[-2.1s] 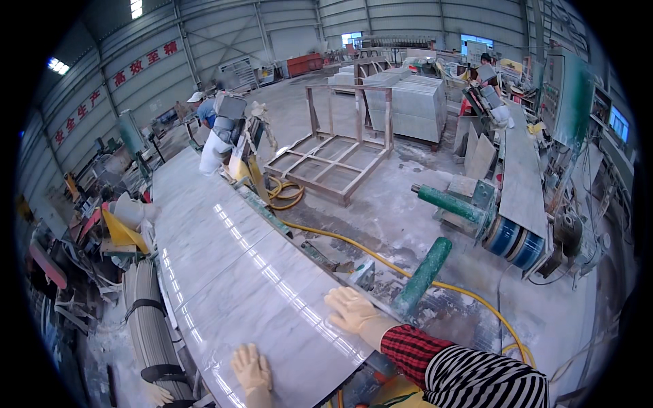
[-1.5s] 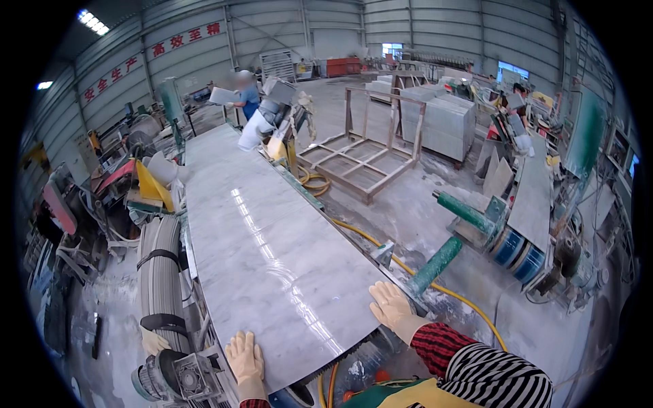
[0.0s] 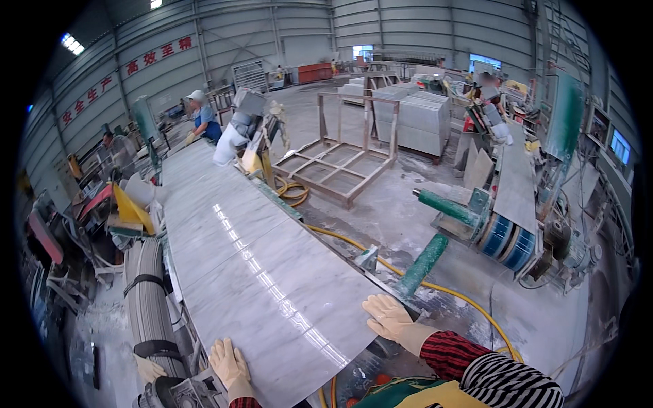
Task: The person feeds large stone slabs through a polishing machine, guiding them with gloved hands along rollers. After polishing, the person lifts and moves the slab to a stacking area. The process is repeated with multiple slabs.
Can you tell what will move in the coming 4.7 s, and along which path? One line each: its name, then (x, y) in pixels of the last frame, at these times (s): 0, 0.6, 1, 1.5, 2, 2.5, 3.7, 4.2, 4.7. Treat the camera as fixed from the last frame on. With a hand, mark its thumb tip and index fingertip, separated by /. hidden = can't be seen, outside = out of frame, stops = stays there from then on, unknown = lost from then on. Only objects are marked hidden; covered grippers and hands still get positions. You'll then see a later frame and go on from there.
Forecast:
polished grey-white marble slab: (286, 311) (270, 314) (272, 315) (273, 317) (282, 323) (289, 322) (300, 328) (300, 333) (300, 333)
left hand: (237, 351)/(226, 340) (240, 352)/(229, 342) (240, 353)/(230, 343) (240, 355)/(230, 344) (241, 356)/(230, 346) (239, 358)/(229, 347) (241, 360)/(230, 350) (237, 362)/(227, 351) (238, 365)/(227, 354)
right hand: (371, 322)/(366, 306) (375, 322)/(370, 306) (376, 323)/(371, 305) (378, 324)/(372, 307) (379, 324)/(374, 308) (379, 326)/(375, 309) (378, 330)/(374, 313) stops

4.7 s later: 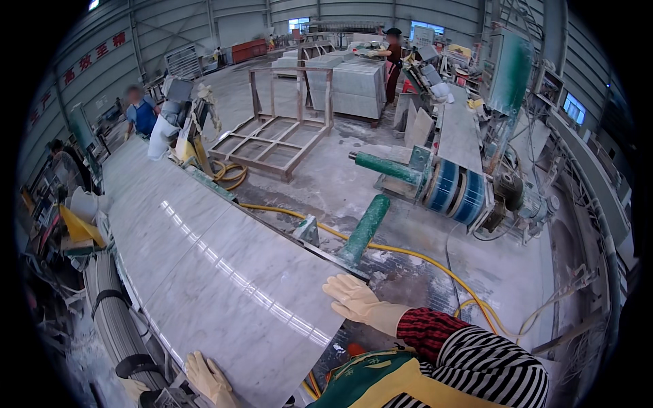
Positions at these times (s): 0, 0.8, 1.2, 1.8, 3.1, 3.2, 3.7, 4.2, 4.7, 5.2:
polished grey-white marble slab: (255, 318) (259, 320) (260, 323) (261, 326) (343, 261) (361, 231) (448, 208) (452, 215) (454, 202) (454, 198)
left hand: (207, 363)/(195, 353) (211, 365)/(198, 356) (212, 366)/(200, 357) (218, 367)/(205, 358) (253, 312)/(235, 321) (281, 279)/(267, 289) (412, 220)/(407, 232) (419, 225)/(404, 234) (424, 205)/(421, 216) (425, 200)/(421, 212)
right hand: (336, 305)/(328, 289) (339, 307)/(331, 290) (342, 307)/(336, 290) (332, 328)/(334, 336) (379, 281)/(372, 284) (398, 251)/(392, 252) (470, 191)/(469, 193) (476, 205)/(471, 211) (474, 234)/(471, 240) (473, 230)/(472, 239)

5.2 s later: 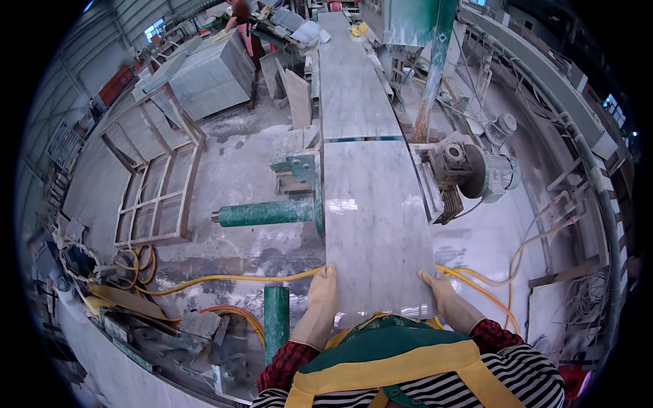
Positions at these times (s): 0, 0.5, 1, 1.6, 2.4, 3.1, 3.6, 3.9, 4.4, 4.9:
polished grey-white marble slab: (375, 226) (376, 213) (374, 208) (376, 195) (373, 195) (374, 204) (373, 209) (373, 210) (370, 206) (367, 201)
polished grey-white marble slab: (143, 388) (143, 388) (143, 388) (143, 388) (143, 388) (143, 388) (143, 388) outside outside outside
left hand: (330, 265)/(334, 270) (332, 255)/(334, 263) (333, 253)/(331, 255) (334, 247)/(335, 254) (336, 279)/(347, 284) (340, 263)/(349, 263) (281, 309)/(283, 304) outside outside outside
right hand: (419, 271)/(421, 272) (419, 263)/(418, 264) (419, 258)/(418, 259) (419, 253)/(419, 254) (423, 264)/(424, 270) (393, 276)/(381, 254) (393, 266)/(378, 247) (389, 264)/(374, 247) (391, 263)/(373, 243) (393, 261)/(373, 235)

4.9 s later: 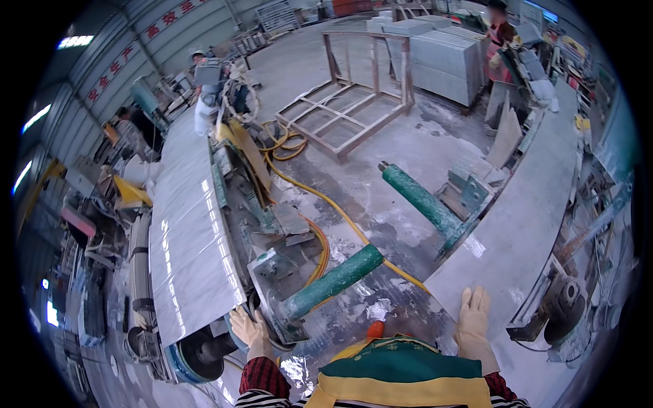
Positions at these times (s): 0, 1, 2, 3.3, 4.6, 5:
polished grey-white marble slab: (492, 260) (496, 254) (504, 248) (510, 235) stops
polished grey-white marble slab: (199, 286) (192, 293) (184, 276) (182, 303) (181, 311) (179, 309)
left hand: (257, 314)/(237, 306) (258, 319)/(237, 312) (241, 302)/(232, 296) (236, 303)/(229, 298) (237, 308)/(231, 303) (237, 310)/(230, 305)
right hand: (460, 321)/(470, 289) (467, 309)/(472, 282) (472, 309)/(479, 282) (431, 312)/(433, 292) (437, 336)/(437, 328) (432, 337)/(434, 333)

